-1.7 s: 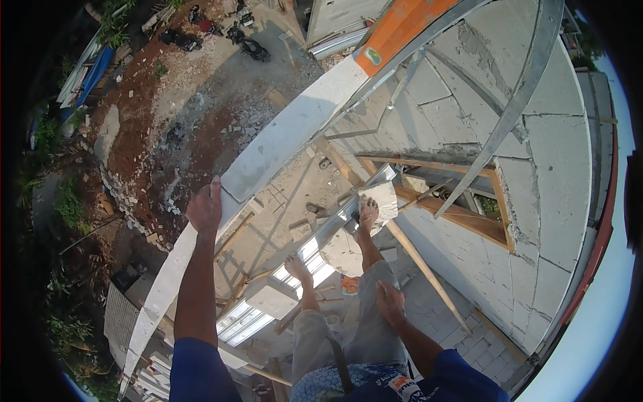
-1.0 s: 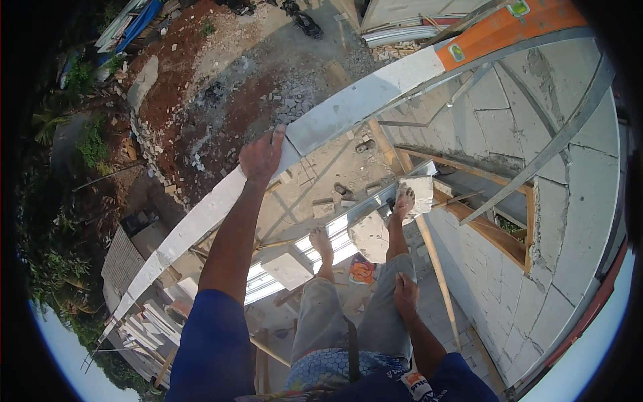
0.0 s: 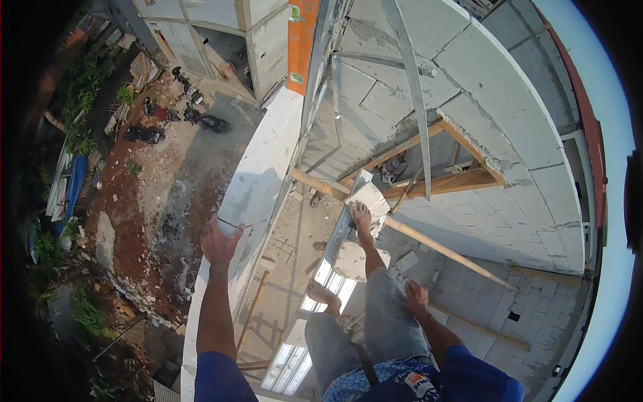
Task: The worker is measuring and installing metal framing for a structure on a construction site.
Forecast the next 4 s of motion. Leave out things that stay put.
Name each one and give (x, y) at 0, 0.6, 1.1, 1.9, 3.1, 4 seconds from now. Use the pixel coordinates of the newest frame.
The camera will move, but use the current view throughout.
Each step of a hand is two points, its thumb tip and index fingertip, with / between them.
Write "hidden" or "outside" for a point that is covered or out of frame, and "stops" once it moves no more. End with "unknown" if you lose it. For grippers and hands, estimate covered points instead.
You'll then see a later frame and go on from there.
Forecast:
left hand: (242, 225)/(217, 213) (240, 226)/(212, 211) (233, 226)/(209, 214) (222, 234)/(199, 223) (238, 222)/(212, 211) (240, 219)/(211, 207)
right hand: (405, 285)/(406, 282) (414, 284)/(415, 283) (392, 253)/(394, 251) (377, 223)/(377, 224) (363, 216)/(369, 214) (360, 141)/(368, 138)

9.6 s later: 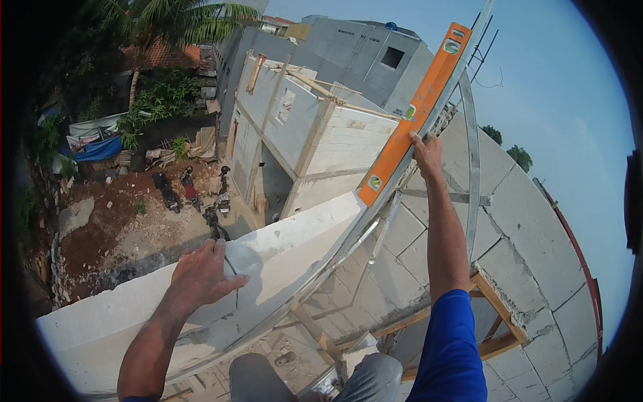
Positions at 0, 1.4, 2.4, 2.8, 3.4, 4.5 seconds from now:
left hand: (242, 282)/(217, 250) (240, 277)/(215, 239) (240, 278)/(215, 249) (237, 290)/(212, 252) (234, 303)/(214, 262) (233, 301)/(213, 263)
right hand: (411, 132)/(418, 138) (412, 133)/(420, 137) (414, 134)/(419, 141) (414, 141)/(418, 148) (412, 154)/(417, 153) (413, 152)/(418, 154)

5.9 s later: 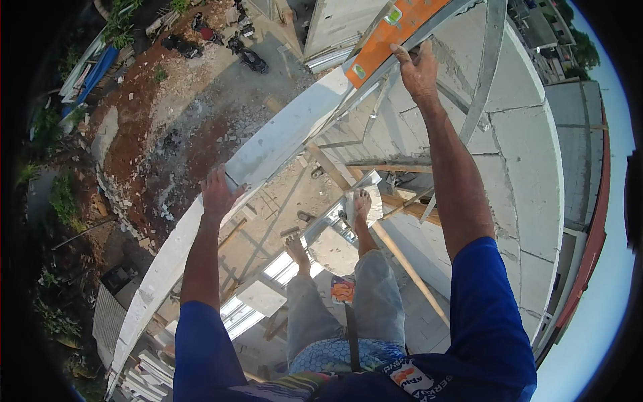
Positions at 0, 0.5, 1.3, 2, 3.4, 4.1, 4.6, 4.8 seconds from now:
left hand: (243, 185)/(222, 163) (241, 187)/(219, 165) (241, 189)/(218, 167) (384, 35)/(366, 33) (482, 30)/(467, 22) (486, 29)/(473, 28) (472, 20)/(464, 20) (473, 17)/(469, 20)
right hand: (391, 43)/(409, 47) (386, 45)/(407, 49) (389, 45)/(404, 40) (379, 52)/(393, 42) (488, 11)/(482, 16) stops

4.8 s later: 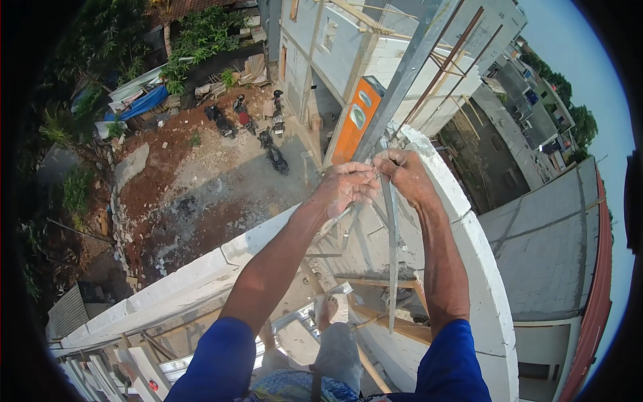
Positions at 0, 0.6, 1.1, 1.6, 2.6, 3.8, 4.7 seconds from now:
left hand: (368, 169)/(374, 169) (367, 171)/(369, 170) (366, 174)/(366, 170) (358, 174)/(361, 168) (365, 163)/(358, 173) (359, 150)/(373, 160) (370, 152)/(377, 151)
right hand: (381, 161)/(377, 165) (371, 191)/(366, 195) (373, 184)/(370, 189) (368, 178)/(365, 185) (378, 160)/(373, 166) (383, 155)/(382, 158) (372, 182)/(373, 173)

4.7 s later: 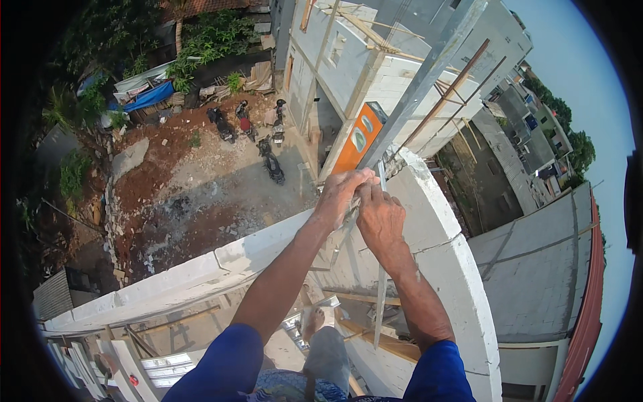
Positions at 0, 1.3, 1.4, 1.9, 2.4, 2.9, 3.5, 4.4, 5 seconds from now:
left hand: (366, 173)/(373, 172) (368, 173)/(379, 171) (365, 175)/(370, 171) (366, 176)/(369, 175) (363, 167)/(377, 171) (365, 171)/(367, 168) (366, 171)/(377, 168) (366, 165)/(365, 171) (347, 155)/(349, 150)
right hand: (366, 201)/(368, 193) (363, 206)/(362, 195) (362, 213)/(362, 199) (389, 185)/(385, 187) (359, 198)/(357, 190) (379, 193)/(379, 183) (362, 196)/(362, 186) (372, 212)/(373, 203) (406, 195)/(405, 189)

